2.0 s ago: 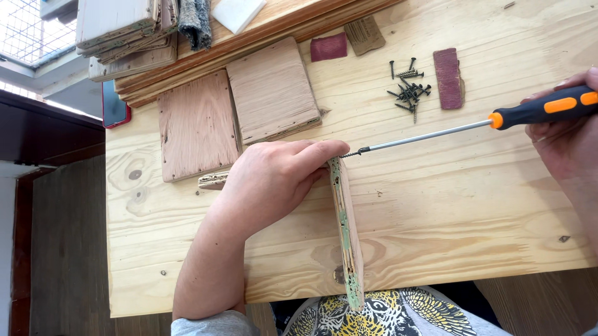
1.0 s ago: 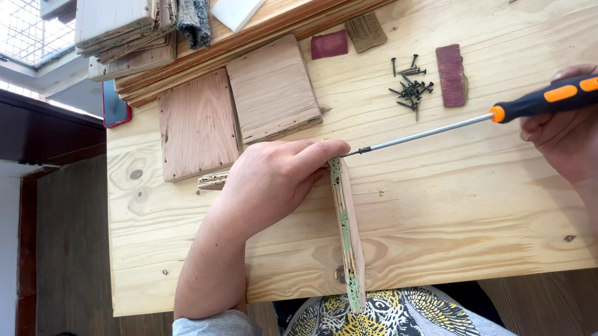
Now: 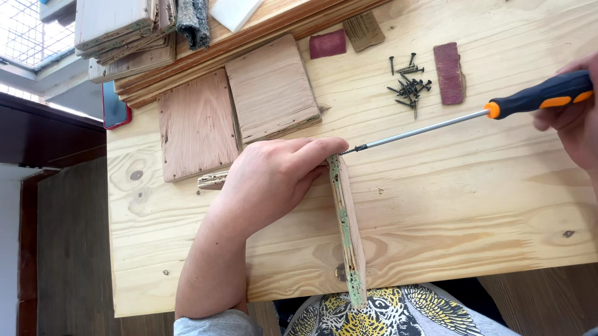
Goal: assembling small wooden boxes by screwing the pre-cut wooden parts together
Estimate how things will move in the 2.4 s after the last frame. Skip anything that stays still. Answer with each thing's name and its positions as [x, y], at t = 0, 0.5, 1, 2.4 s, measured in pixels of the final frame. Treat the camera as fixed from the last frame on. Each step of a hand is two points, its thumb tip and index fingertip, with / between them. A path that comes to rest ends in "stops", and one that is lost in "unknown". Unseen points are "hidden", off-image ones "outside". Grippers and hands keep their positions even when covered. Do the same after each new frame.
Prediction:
right hand: [588, 57]/[573, 81] outside/[572, 40] [574, 97]/[544, 100] [587, 84]/[565, 65]

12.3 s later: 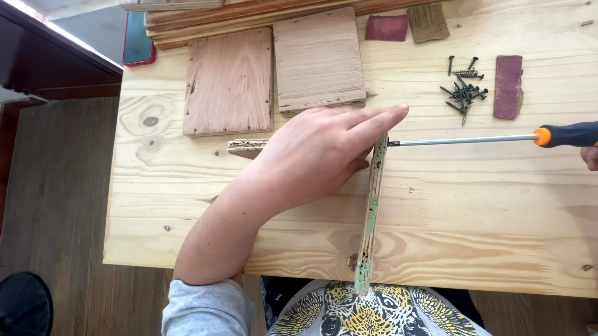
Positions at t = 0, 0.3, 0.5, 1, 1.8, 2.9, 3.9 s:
black and orange screwdriver: hidden hidden [502, 128] [499, 128] [487, 144] [499, 135] [524, 124]
plywood panel with green-stained edge: [372, 213] [386, 196] [371, 203] [367, 205] stops
plywood panel with rough bare edge: [259, 148] [305, 151] [305, 151] [305, 151] [307, 153] [310, 157] [290, 159]
left hand: [349, 154]/[395, 114] [368, 327]/[404, 235] [372, 320]/[371, 237] [350, 308]/[373, 207] [328, 147]/[290, 147] [330, 151]/[293, 146] [367, 166]/[353, 112]

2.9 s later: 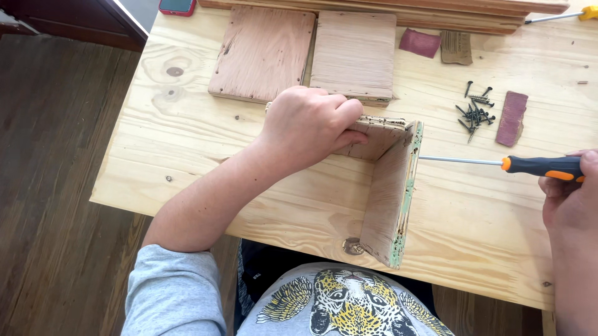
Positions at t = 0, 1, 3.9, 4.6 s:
black and orange screwdriver: [505, 163] [528, 158] hidden [523, 173]
plywood panel with rough bare edge: [349, 136] [341, 128] [330, 119] [334, 123]
black screw: [425, 133] [425, 133] hidden [409, 131]
left hand: [365, 136]/[335, 122] [413, 150]/[407, 99] [409, 158]/[400, 121] [409, 157]/[404, 119]
right hand: [586, 158]/[571, 165] outside unknown

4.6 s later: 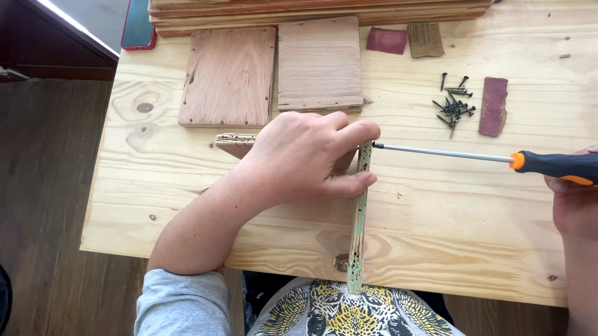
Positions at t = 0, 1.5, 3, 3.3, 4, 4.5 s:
black and orange screwdriver: [512, 161] [500, 154] hidden [532, 141] [503, 158] [501, 156]
plywood panel with green-stained edge: [359, 217] [350, 214] [348, 208] [347, 211] [352, 207] [360, 213]
left hand: [372, 177]/[364, 136] [349, 169]/[364, 112] [337, 142]/[366, 121] [332, 144]/[372, 121] [324, 146]/[327, 142] [326, 148]/[330, 141]
right hand: outside/[590, 155] [587, 160]/[576, 126] unknown

